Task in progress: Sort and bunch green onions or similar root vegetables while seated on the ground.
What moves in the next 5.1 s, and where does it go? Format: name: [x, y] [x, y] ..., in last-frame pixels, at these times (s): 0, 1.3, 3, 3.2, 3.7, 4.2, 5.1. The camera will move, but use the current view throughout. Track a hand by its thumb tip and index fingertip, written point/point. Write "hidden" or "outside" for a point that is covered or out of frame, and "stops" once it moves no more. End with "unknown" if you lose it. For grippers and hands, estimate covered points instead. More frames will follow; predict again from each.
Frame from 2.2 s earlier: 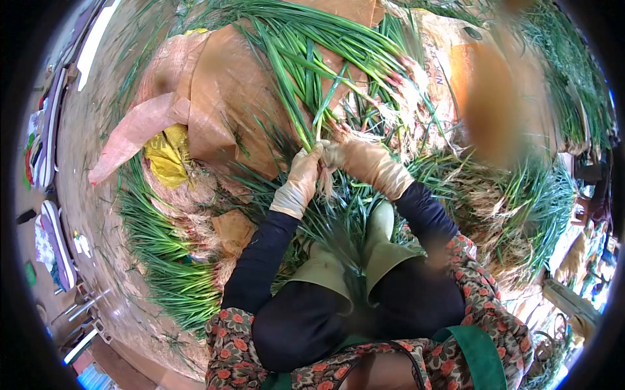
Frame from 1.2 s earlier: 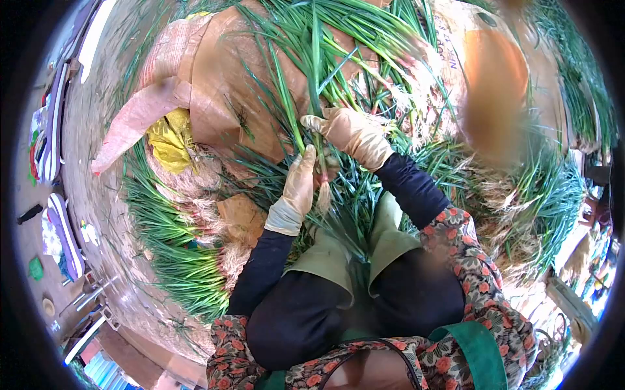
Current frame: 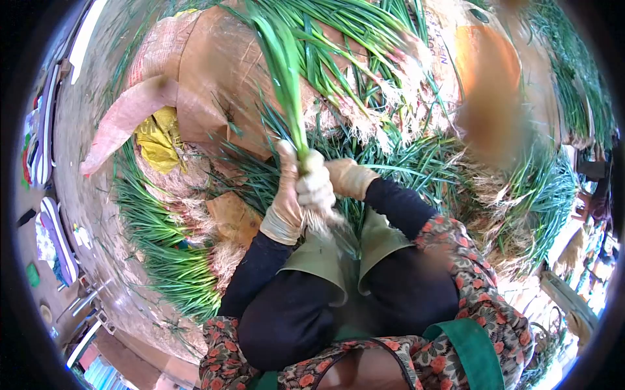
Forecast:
bunch of green onions: [295, 122] [261, 125] [296, 119] [266, 107] [279, 121] [272, 118] [290, 121]
left hand: [284, 142]/[297, 170] [279, 139]/[305, 123] [309, 152]/[323, 161] [277, 134]/[292, 139] [314, 145]/[315, 138] [308, 137]/[314, 130] [313, 142]/[323, 145]
right hand: [322, 183]/[326, 177] [324, 141]/[325, 134] [317, 151]/[323, 149] [344, 181]/[335, 171] [373, 116]/[368, 109] [391, 115]/[385, 105] [349, 118]/[341, 113]

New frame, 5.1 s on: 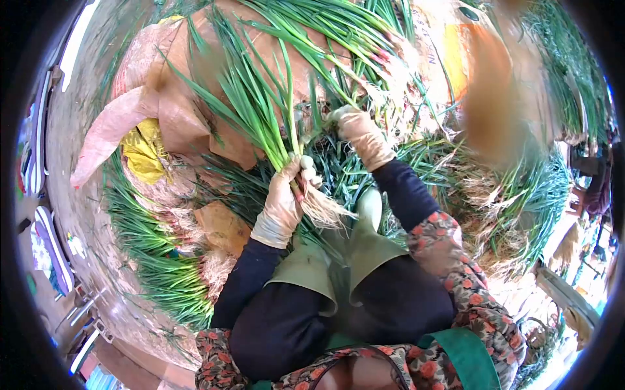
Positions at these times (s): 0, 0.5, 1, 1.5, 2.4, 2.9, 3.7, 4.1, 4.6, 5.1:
bunch of green onions: [268, 132] [255, 123] [273, 128] [273, 127] [270, 127] [250, 115] [264, 126] [275, 126] [257, 114] [265, 120]
left hand: [292, 152]/[303, 155] [284, 138]/[292, 133] [303, 157]/[311, 161] [283, 153]/[291, 161] [307, 159]/[313, 163] [271, 138]/[282, 133] [298, 149]/[305, 157] [295, 156]/[308, 152] [280, 140]/[288, 138] [297, 146]/[303, 157]
right hand: [332, 124]/[323, 120] [342, 105]/[346, 97] [307, 145]/[309, 132] [343, 98]/[339, 103] [320, 142]/[319, 144] [356, 93]/[356, 82] [324, 116]/[320, 122] [307, 124]/[304, 130] [373, 62]/[379, 54] [315, 168]/[312, 161]

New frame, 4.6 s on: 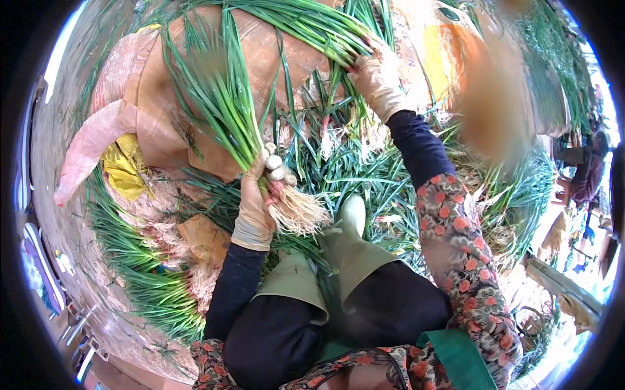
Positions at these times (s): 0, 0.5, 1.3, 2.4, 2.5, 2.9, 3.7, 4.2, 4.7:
bunch of green onions: [234, 127] [244, 132] [251, 137] [203, 123] [226, 119] [242, 134] [223, 127] [246, 132] [248, 139]
left hand: [259, 153]/[267, 150] [277, 158]/[283, 169] [279, 165]/[289, 172] [212, 146]/[230, 136] [241, 149]/[259, 142] [277, 159]/[283, 166] [252, 156]/[264, 147] [284, 164]/[289, 175] [286, 170]/[293, 174]
right hand: [352, 67]/[358, 60] [296, 179]/[293, 172] [301, 114]/[296, 127] [327, 110]/[323, 99] [350, 71]/[353, 67] [304, 142]/[295, 143] [355, 70]/[357, 62] [292, 154]/[290, 146] [307, 126]/[306, 133]

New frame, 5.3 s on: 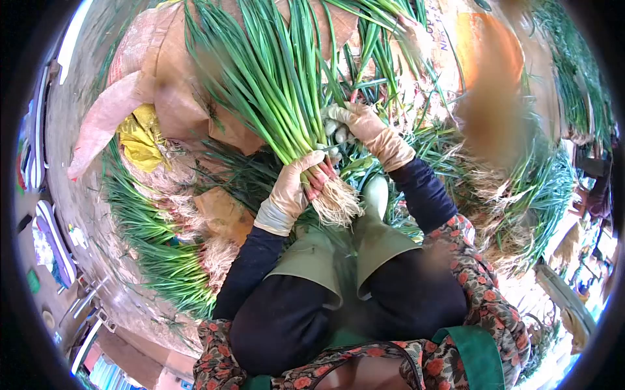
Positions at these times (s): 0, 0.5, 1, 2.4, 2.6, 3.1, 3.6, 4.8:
bunch of green onions: [283, 117] [278, 114] [275, 107] [295, 118] [300, 121] [288, 115] [285, 121] [245, 102]
green onion with a red base: [359, 73] [357, 74] [353, 71] [347, 88] [348, 96] [322, 99] hidden hidden
left hand: [318, 153]/[328, 166] [313, 147]/[325, 153] [285, 144]/[304, 138] [322, 166]/[332, 162] [326, 171]/[333, 171] [277, 170]/[300, 160] [318, 168]/[322, 166] [289, 134]/[300, 138]
right hand: [333, 110]/[325, 117] [343, 102]/[339, 105] [345, 94]/[348, 102] [344, 114]/[337, 117] [359, 112]/[349, 111] [351, 158]/[343, 147] [346, 113]/[344, 113] [351, 119]/[343, 99]

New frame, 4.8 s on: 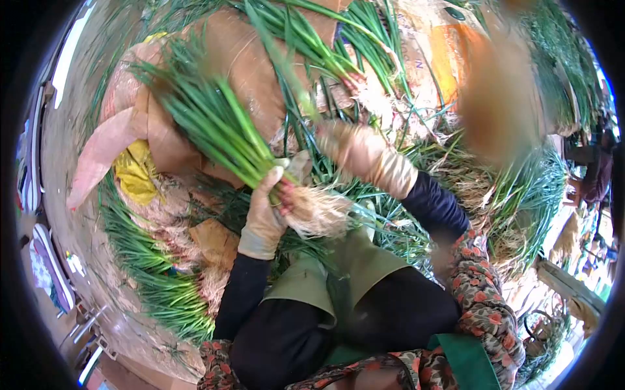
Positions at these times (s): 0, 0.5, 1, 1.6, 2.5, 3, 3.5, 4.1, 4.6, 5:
bunch of green onions: [229, 141] [245, 149] [226, 143] [241, 144] [252, 148] [243, 146] [251, 148] [240, 152] [244, 148] [248, 151]
thin green onion: hidden hidden hidden hidden [350, 80] [340, 75] [288, 120] [265, 122] hidden hidden
left hand: [272, 169]/[283, 171] [290, 178]/[296, 190] [239, 182]/[256, 173] [274, 171]/[288, 165] [283, 184]/[296, 180] [264, 175]/[291, 159] [288, 177]/[297, 186] [248, 191]/[267, 181] [266, 172]/[289, 160] [273, 175]/[292, 170]
right hand: [328, 150]/[320, 132] [273, 143]/[272, 145] [313, 174]/[313, 166] [310, 175]/[306, 162] [287, 151]/[283, 158] [345, 120]/[347, 115] [297, 150]/[305, 140] [295, 162]/[293, 166] [326, 147]/[327, 131] [311, 137]/[299, 143]

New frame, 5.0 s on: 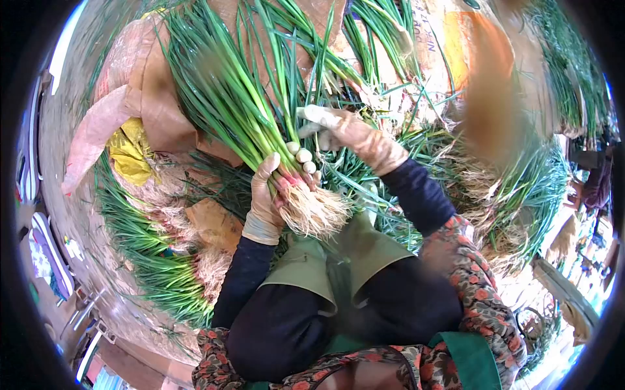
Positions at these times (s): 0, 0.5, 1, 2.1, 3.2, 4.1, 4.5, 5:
bunch of green onions: [246, 127] [238, 128] [231, 126] [252, 130] [258, 133] [273, 130] [226, 106] [247, 105]
long curved green onion: [379, 12] [379, 12] [379, 12] [379, 12] [379, 12] [379, 12] [379, 12] [288, 71]
left hand: [273, 154]/[294, 148] [239, 164]/[281, 137] [258, 152]/[283, 138] [291, 163]/[303, 180] [286, 169]/[304, 161] [312, 172]/[327, 175] [231, 154]/[260, 122] [277, 138]/[300, 136]
right hand: [317, 113]/[303, 119] [327, 121]/[333, 118] [347, 101]/[347, 89] [314, 147]/[317, 137] [352, 165]/[356, 158] [340, 120]/[338, 130] [381, 104]/[373, 101] [335, 151]/[326, 137]

